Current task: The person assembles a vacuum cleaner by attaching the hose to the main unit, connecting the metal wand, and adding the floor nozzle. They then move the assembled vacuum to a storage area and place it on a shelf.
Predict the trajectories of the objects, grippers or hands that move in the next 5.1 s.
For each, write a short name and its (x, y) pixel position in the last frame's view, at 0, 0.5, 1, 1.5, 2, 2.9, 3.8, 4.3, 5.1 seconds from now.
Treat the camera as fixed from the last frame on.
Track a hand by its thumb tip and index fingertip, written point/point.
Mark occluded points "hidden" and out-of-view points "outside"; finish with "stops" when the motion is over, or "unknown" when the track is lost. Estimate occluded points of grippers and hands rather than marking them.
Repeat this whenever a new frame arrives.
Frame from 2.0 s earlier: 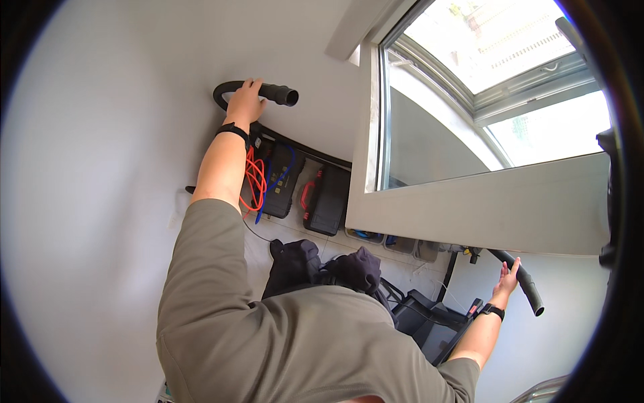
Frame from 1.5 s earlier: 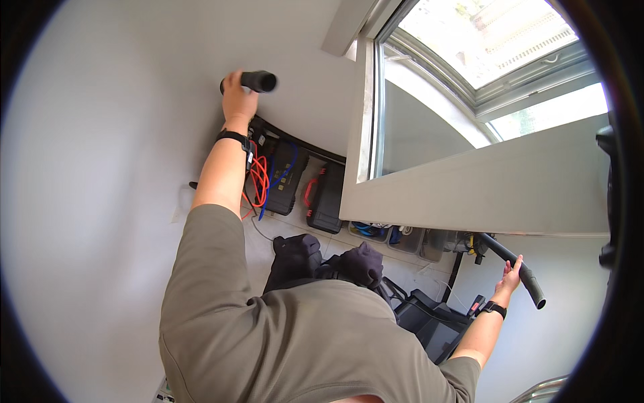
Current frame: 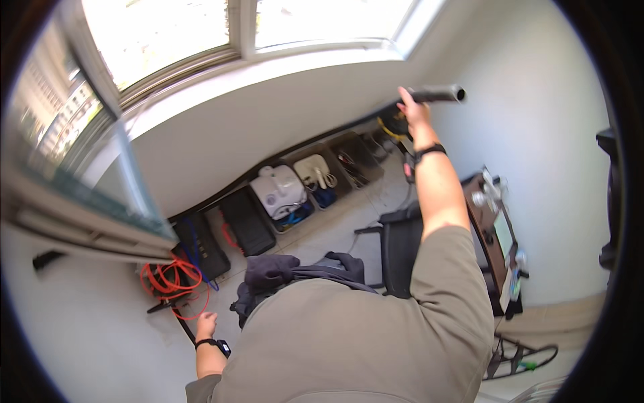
long black vacuum hose: (264, 164) (338, 154) (342, 144) (352, 133) (310, 168) stops
black mesh office chair: (401, 252) (401, 252) (401, 252) (401, 252) (401, 252) (449, 210) (463, 227) (481, 216) hidden
left hand: (216, 314)/(212, 313) (275, 283)/(268, 280) (294, 252)/(286, 250) (297, 233)/(291, 234) (317, 213)/(310, 216) (315, 213)/(308, 212) (314, 229)/(308, 230) (360, 204)/(353, 205) (376, 188)/(369, 191)
right hand: (404, 91)/(406, 91) (442, 95)/(441, 100) (449, 89)/(448, 94) (441, 96)/(441, 100) (414, 112)/(415, 114) (430, 212)/(433, 213) (475, 234)/(477, 234) (470, 224)/(475, 226) (444, 127)/(444, 128)

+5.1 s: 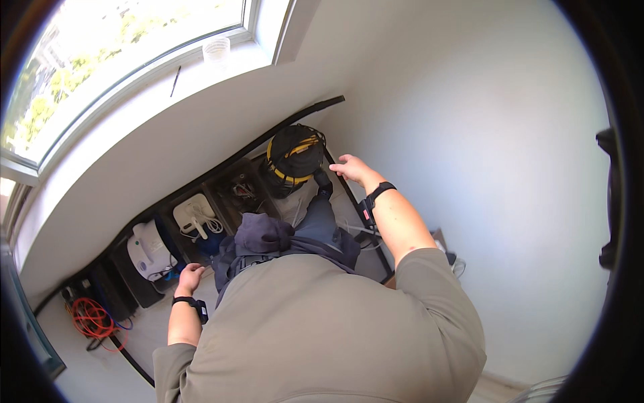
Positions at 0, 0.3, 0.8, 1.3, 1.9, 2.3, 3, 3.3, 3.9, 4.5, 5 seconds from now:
long black vacuum hose: (181, 193) (181, 193) (182, 191) (176, 187) (169, 192) (210, 158) (226, 155) (216, 161) (215, 163) (206, 172) (161, 197)
left hand: (204, 269)/(201, 267) (247, 263)/(241, 265) (287, 263)/(278, 266) (284, 248)/(274, 251) (282, 241)/(275, 242) (274, 248)/(265, 250) (283, 256)/(275, 255) (286, 259)/(278, 260) (288, 262)/(280, 262) (292, 256)/(282, 256) (278, 252)/(278, 257)
right hand: (331, 168)/(339, 161) (332, 120)/(334, 125) (314, 111)/(313, 116) (321, 99)/(321, 100) (352, 96)/(351, 96) (351, 99)/(351, 97) (341, 90)/(344, 89) (338, 91)/(344, 90) (345, 92)/(347, 94) (346, 92)/(346, 96) (341, 151)/(340, 151)

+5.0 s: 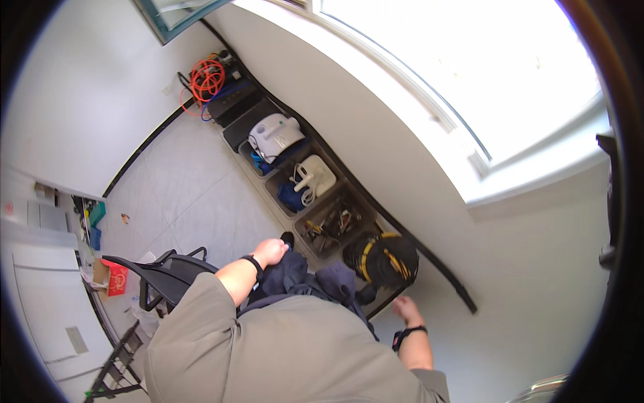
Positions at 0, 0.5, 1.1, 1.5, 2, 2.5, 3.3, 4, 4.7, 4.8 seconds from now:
left hand: (286, 249)/(282, 250) (252, 266)/(249, 264) (231, 241)/(231, 241) (207, 216)/(209, 217) (174, 219)/(176, 219) (166, 228)/(168, 230) (140, 165)/(141, 168) (155, 103)/(155, 103) (178, 83)/(182, 82) (181, 83)/(185, 83)
right hand: (395, 299)/(396, 299) (356, 259)/(355, 258) (312, 241)/(318, 243) (275, 204)/(283, 203) (222, 190)/(229, 184) (210, 147)/(219, 147) (233, 135)/(242, 139) (212, 128)/(217, 133) (158, 148)/(159, 154) (156, 148)/(157, 154)

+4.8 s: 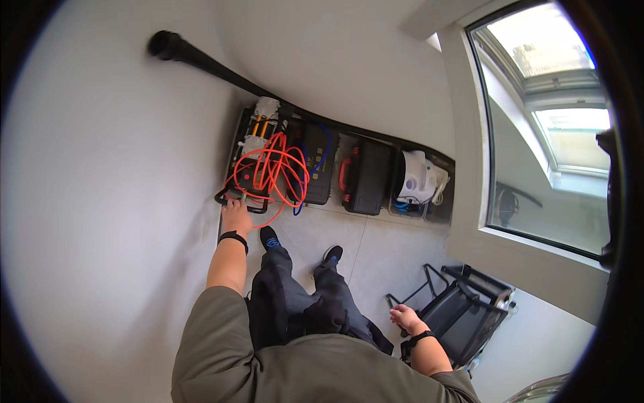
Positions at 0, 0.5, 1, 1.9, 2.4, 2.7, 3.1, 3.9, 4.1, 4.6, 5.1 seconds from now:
left hand: (244, 215)/(242, 207) (247, 220)/(245, 206) (248, 223)/(245, 207) (245, 217)/(244, 212) (249, 214)/(249, 217) (252, 214)/(253, 217) (251, 216)/(252, 216) (246, 216)/(247, 217) stops
right hand: (390, 311)/(390, 311) (376, 314)/(377, 314) (376, 307)/(377, 307) (371, 294)/(373, 293) (371, 289)/(372, 289) (369, 288)/(370, 288) (368, 290)/(369, 288) (353, 280)/(357, 277) (339, 247)/(347, 243) (329, 195)/(326, 203) (317, 200)/(311, 201)

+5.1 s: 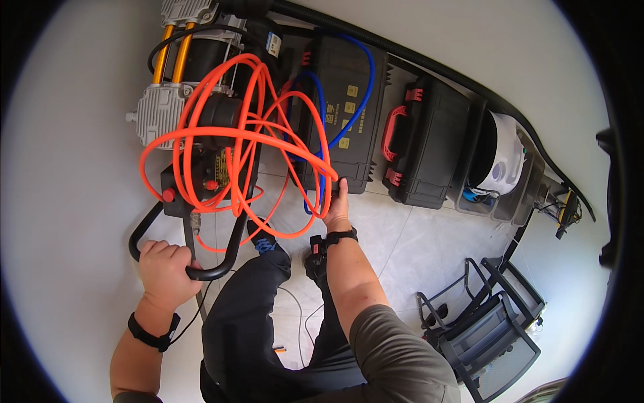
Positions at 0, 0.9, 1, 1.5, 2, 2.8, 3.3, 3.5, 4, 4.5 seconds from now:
air compressor with orange hose: (196, 116) (209, 116) (210, 115) (209, 117) (207, 116) (213, 133) (214, 123) stops
black tool case with yellow labels: (340, 113) (337, 130) stops
black tool case with red handle: (426, 143) (426, 143) (426, 143) (426, 144) (421, 154) (425, 158) stops
left hand: (192, 265)/(185, 269) (185, 263)/(178, 264) (184, 263)/(177, 265) (179, 265)/(173, 268) (180, 264)/(175, 266) (192, 260)/(187, 256) (224, 306)/(209, 290) (262, 363)/(255, 361) (279, 361)/(266, 355) (443, 322)/(436, 309)
right hand: (342, 180)/(331, 178) (424, 212)/(409, 213) (426, 207)/(411, 209) (424, 197)/(408, 191) (405, 209)/(386, 205) (405, 239)/(411, 236) (418, 306)/(422, 306) (412, 334)/(417, 330) (434, 349)/(436, 341) (471, 309)/(472, 300)

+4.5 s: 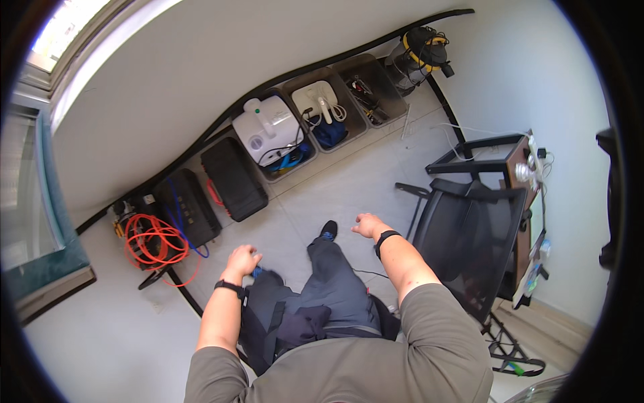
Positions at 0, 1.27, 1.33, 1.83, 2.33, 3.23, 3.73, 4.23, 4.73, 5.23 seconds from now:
left hand: (260, 257)/(254, 252) (305, 198)/(294, 185) (306, 198)/(294, 186) (302, 199)/(291, 188) (298, 198)/(288, 188) (305, 196)/(295, 186) (305, 158)/(301, 159) (333, 108)/(323, 112) outside outside
right hand: (353, 230)/(358, 221) (342, 168)/(345, 163) (343, 169)/(345, 163) (347, 159)/(346, 155) (381, 135)/(381, 131) (383, 152)/(388, 140) (388, 176)/(391, 171) (412, 144)/(415, 142) (443, 96)/(453, 93) (438, 72)/(441, 74)

